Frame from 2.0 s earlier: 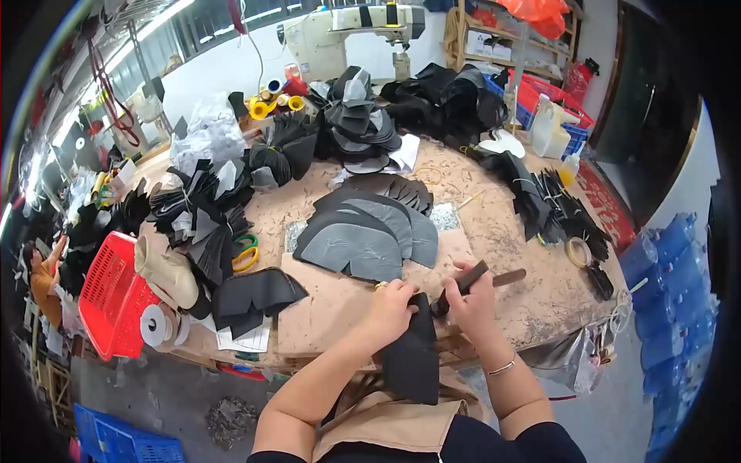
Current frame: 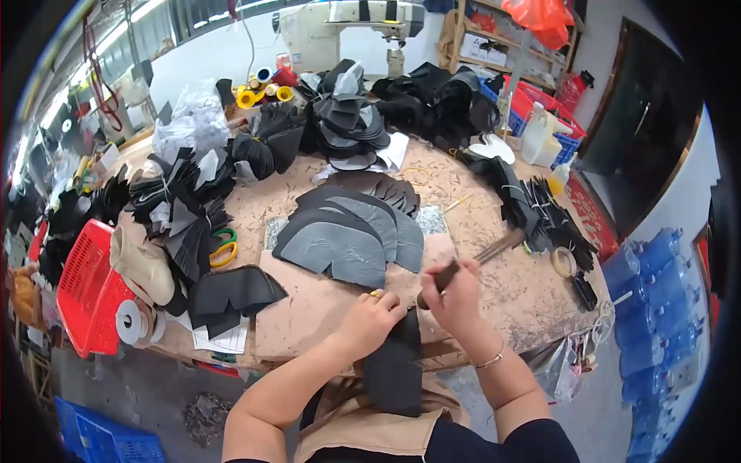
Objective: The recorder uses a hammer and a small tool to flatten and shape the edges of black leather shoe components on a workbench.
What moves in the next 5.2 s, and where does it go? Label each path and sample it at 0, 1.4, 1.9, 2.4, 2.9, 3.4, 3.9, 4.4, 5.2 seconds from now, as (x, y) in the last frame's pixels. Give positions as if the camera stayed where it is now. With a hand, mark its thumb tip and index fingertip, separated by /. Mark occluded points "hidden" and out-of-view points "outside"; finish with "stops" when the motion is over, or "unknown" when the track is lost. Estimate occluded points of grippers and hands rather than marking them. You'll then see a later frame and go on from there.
hammer with wooden handle: (457, 269) (437, 276) (439, 280) (429, 281) (428, 282) (440, 277) (424, 279) (431, 285) (418, 286)
left hand: (389, 319)/(401, 311) (384, 324)/(393, 316) (384, 324)/(390, 316) (377, 328)/(387, 316) (376, 331)/(385, 318) (376, 332)/(381, 321) (376, 336)/(382, 322) (374, 335)/(380, 323) (367, 340)/(371, 326)
right hand: (423, 279)/(430, 277) (412, 281)/(418, 280) (403, 285)/(411, 284) (391, 291)/(399, 288) (397, 289)/(402, 288) (404, 285)/(410, 286) (388, 291)/(397, 288) (387, 295)/(396, 294) (380, 298)/(386, 297)

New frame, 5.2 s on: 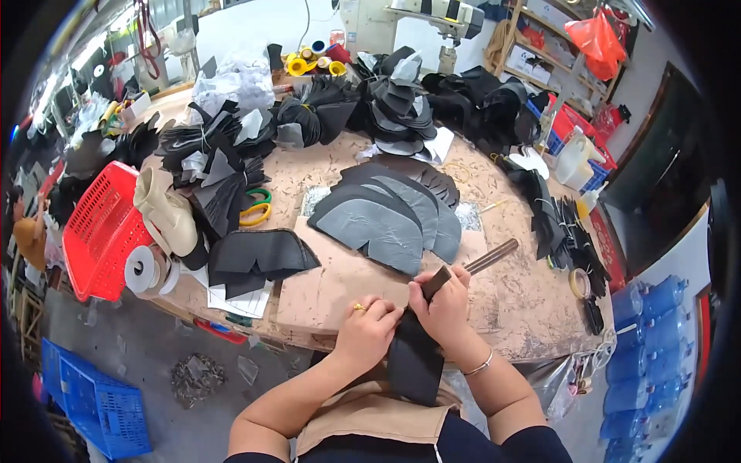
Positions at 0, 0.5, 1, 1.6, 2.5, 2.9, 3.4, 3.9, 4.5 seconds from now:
hammer with wooden handle: (452, 278) (447, 277) (449, 280) (454, 280) (491, 275) (492, 267) (487, 269) (493, 270) (473, 270)
black leather shoe piece: (415, 357) (414, 353) (413, 353) (412, 355) (418, 329) (418, 327) (417, 329) stops
left hand: (390, 325)/(397, 311) (394, 326)/(399, 312) (394, 329)/(398, 318) (396, 326)/(399, 317) (416, 307)/(426, 301) (417, 304)/(428, 296) (414, 308)/(424, 300) (414, 307)/(423, 302) (407, 302)/(416, 298)
right hand: (412, 284)/(420, 284) (411, 284)/(418, 285) (410, 286)/(416, 285) (407, 287)/(416, 288) (461, 274)/(468, 274) (459, 268)/(464, 267) (458, 269)/(466, 266) (457, 268)/(465, 268) (440, 270)/(448, 268)

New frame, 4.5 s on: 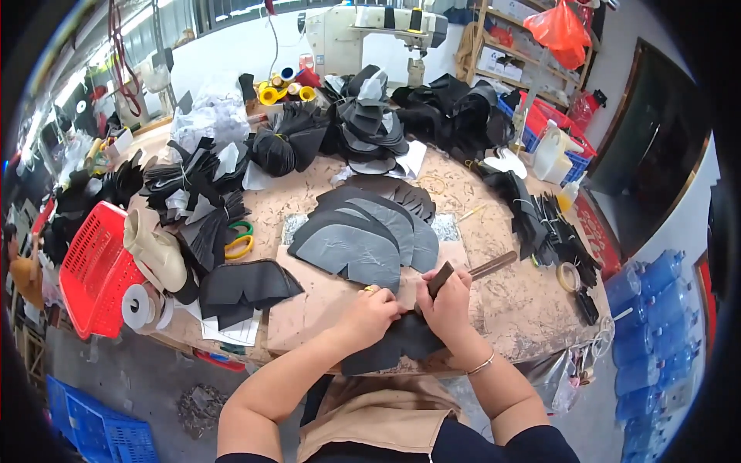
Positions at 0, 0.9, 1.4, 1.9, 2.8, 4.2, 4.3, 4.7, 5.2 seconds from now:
hammer with wooden handle: (453, 279) (450, 274) (438, 281) (469, 280) (457, 274) (442, 286) (440, 286) (433, 285) (443, 284)
black leather shoe piece: (399, 343) (399, 342) (393, 346) (413, 337) (410, 336) (404, 341) stops
left hand: (392, 317)/(400, 312) (384, 324)/(396, 316) (381, 325)/(391, 319) (401, 317)/(413, 309) (390, 321)/(400, 315) (377, 323)/(388, 310) (379, 327)/(390, 316) (379, 331)/(387, 315) (377, 330)/(383, 324)
right hand: (420, 283)/(428, 280) (416, 281)/(424, 278) (404, 283)/(413, 282) (434, 282)/(448, 275) (421, 286)/(432, 278) (404, 294)/(416, 289) (401, 292)/(414, 287) (396, 293)/(408, 284) (399, 292)/(413, 288)

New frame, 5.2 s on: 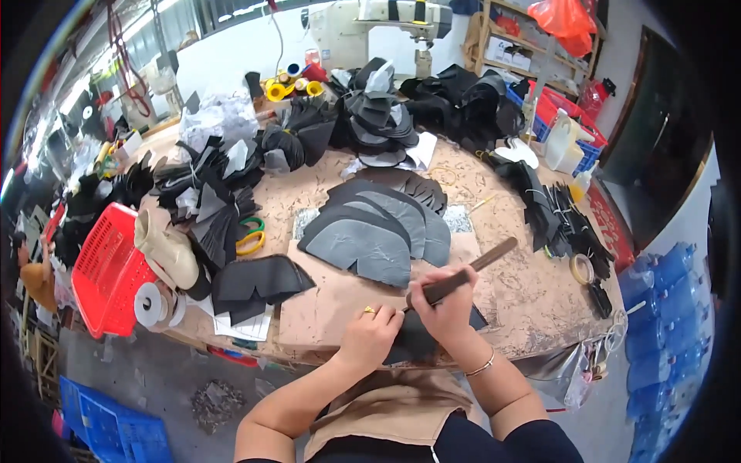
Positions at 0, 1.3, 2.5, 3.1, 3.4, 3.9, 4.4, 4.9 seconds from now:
hammer with wooden handle: (456, 277) (442, 283) (466, 290) (470, 286) (458, 282) (454, 285) (466, 291) (456, 284)
black leather shoe piece: (419, 335) (423, 341) (423, 355) stops
left hand: (390, 324)/(397, 318) (395, 323)/(400, 315) (398, 328)/(408, 319) (397, 328)/(407, 322) (396, 327)/(402, 323) (395, 326)/(401, 322) (400, 324)/(411, 311) (395, 326)/(406, 316)
right hand: (412, 285)/(425, 281) (404, 290)/(416, 287) (429, 297)/(443, 288) (425, 296)/(440, 289) (418, 294)/(430, 286) (412, 296)/(426, 290) (426, 298)/(439, 291) (420, 293)/(433, 283)

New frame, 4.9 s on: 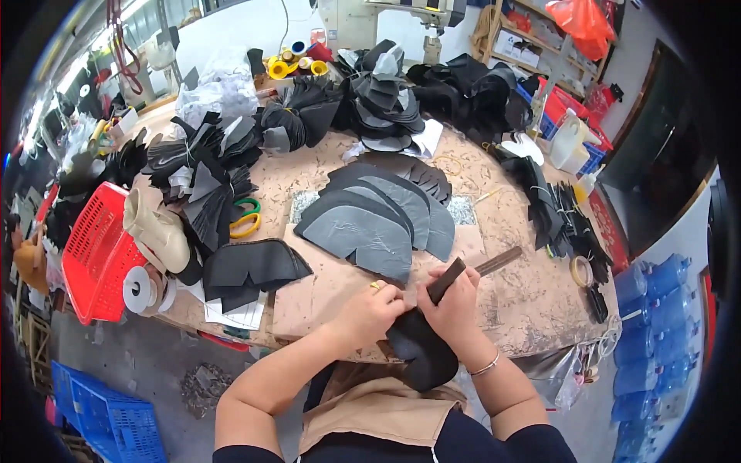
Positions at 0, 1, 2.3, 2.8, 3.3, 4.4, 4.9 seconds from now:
hammer with wooden handle: (457, 278) (473, 275) (453, 278) (433, 281) (433, 288) (411, 281) (489, 295)
black leather shoe piece: (421, 347) (417, 346) (416, 349) (414, 352) (410, 351) (411, 353) (348, 310)
left hand: (391, 318)/(404, 308) (393, 313)/(404, 308) (380, 321)/(389, 310) (382, 342)/(392, 318) (382, 343)/(388, 319) (394, 358)/(405, 342) (325, 302)/(330, 288)
right hand: (420, 286)/(434, 276) (431, 279)/(449, 270) (416, 278)/(433, 266) (403, 285)/(416, 277) (409, 283)/(424, 276) (389, 279)/(402, 271) (465, 281)/(483, 271)

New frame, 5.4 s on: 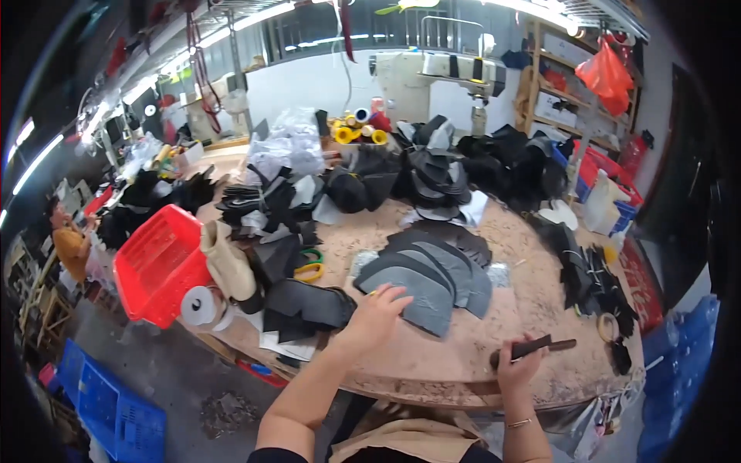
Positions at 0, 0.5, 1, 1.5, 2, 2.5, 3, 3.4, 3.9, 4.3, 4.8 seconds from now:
hammer with wooden handle: (534, 347) (525, 328) (522, 327) (522, 327) (522, 327) (522, 327) (522, 327) (522, 327) (528, 323) (538, 325) (535, 303)
black leather shoe piece: (411, 295) (413, 285) (468, 269) (437, 291) (438, 298) (420, 327) (370, 312) (411, 362) (433, 384) (440, 390) (441, 392)
clear plastic backing film: hidden hidden hidden hidden hidden (436, 307) (433, 340) hidden hidden hidden hidden
left hand: (396, 318)/(409, 299) (450, 299)/(463, 289) (461, 275)/(470, 262) (428, 336)/(438, 315) (426, 342)/(434, 319) (412, 326)/(415, 319) (330, 286)/(340, 281) (404, 331)/(404, 326) (458, 349)/(468, 341) (463, 351)/(468, 346) (455, 360)/(467, 351)
right hand: (508, 344)/(525, 338) (501, 323)/(518, 313) (490, 316)/(492, 310) (439, 332)/(436, 324) (441, 337)/(443, 330) (435, 328)/(437, 328) (460, 361)/(465, 368) (524, 392)/(528, 384) (486, 333)/(514, 301) (516, 332)/(515, 333) (501, 316)/(503, 319)

